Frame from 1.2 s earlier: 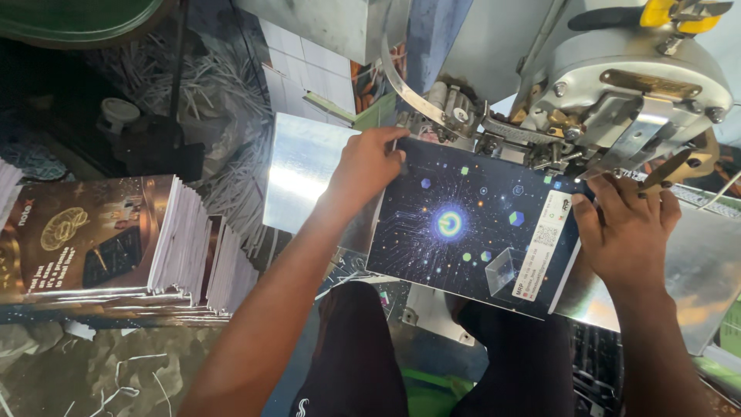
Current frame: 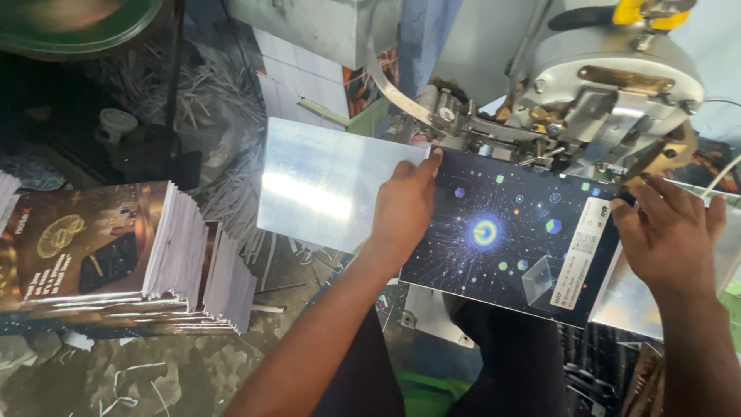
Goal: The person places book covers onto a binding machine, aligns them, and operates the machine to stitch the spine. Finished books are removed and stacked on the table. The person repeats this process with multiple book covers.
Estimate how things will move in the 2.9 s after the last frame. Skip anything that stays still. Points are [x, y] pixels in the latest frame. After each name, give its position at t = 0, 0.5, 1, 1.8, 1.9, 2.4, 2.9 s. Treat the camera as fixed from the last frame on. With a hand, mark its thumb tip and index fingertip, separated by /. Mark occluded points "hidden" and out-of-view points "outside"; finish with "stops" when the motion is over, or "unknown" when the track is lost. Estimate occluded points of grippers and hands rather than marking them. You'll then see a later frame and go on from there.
dark blue book with glowing space-pattern cover: [509, 235] [529, 241] [533, 243] [598, 259] [604, 260] [615, 263] [616, 264]
left hand: [430, 175]/[439, 152] [447, 177]/[460, 154] [453, 177]/[462, 156] [507, 208]/[520, 172] [512, 208]/[524, 176] [522, 210]/[535, 182] [522, 211]/[535, 180]
right hand: [618, 211]/[634, 193] [647, 215]/[662, 200] [648, 213]/[658, 193] [565, 203]/[581, 169] [569, 203]/[585, 175] [577, 209]/[593, 177] [582, 211]/[590, 179]

